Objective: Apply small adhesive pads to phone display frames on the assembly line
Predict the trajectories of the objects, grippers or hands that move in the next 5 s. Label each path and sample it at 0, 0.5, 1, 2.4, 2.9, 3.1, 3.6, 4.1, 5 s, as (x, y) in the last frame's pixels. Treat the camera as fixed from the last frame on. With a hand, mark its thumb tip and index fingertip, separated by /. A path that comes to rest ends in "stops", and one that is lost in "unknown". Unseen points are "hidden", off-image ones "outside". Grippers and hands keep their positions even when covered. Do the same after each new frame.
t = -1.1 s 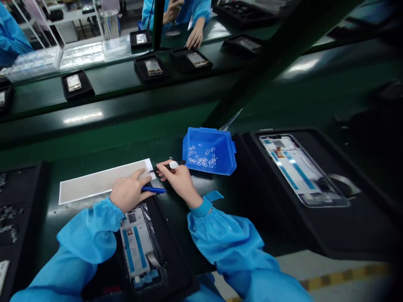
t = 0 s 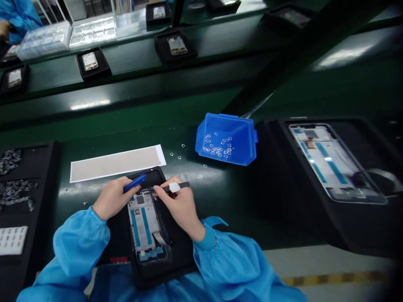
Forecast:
black tray with phone display frame: (154, 226) (154, 226) (154, 226) (149, 232) (121, 170) (111, 147) (94, 109) stops
black tray with phone display frame: (346, 176) (346, 176) (346, 176) (346, 176) (346, 176) (346, 176) outside (154, 215) (148, 231)
blue pen tool: (134, 183) (140, 184) (141, 185) (104, 219) (136, 198) (154, 186) (204, 155) (108, 226) (50, 225)
black tweezers with white wrap: (173, 187) (169, 188) (169, 188) (190, 194) (289, 240) outside hidden (217, 250) (171, 222)
left hand: (138, 184)/(136, 189) (139, 186)/(137, 191) (139, 187)/(139, 190) (121, 205)/(121, 193) unknown
right hand: (157, 185)/(162, 192) (153, 186)/(159, 192) (153, 185)/(159, 192) (173, 184)/(172, 188) (268, 204)/(235, 189) outside unknown

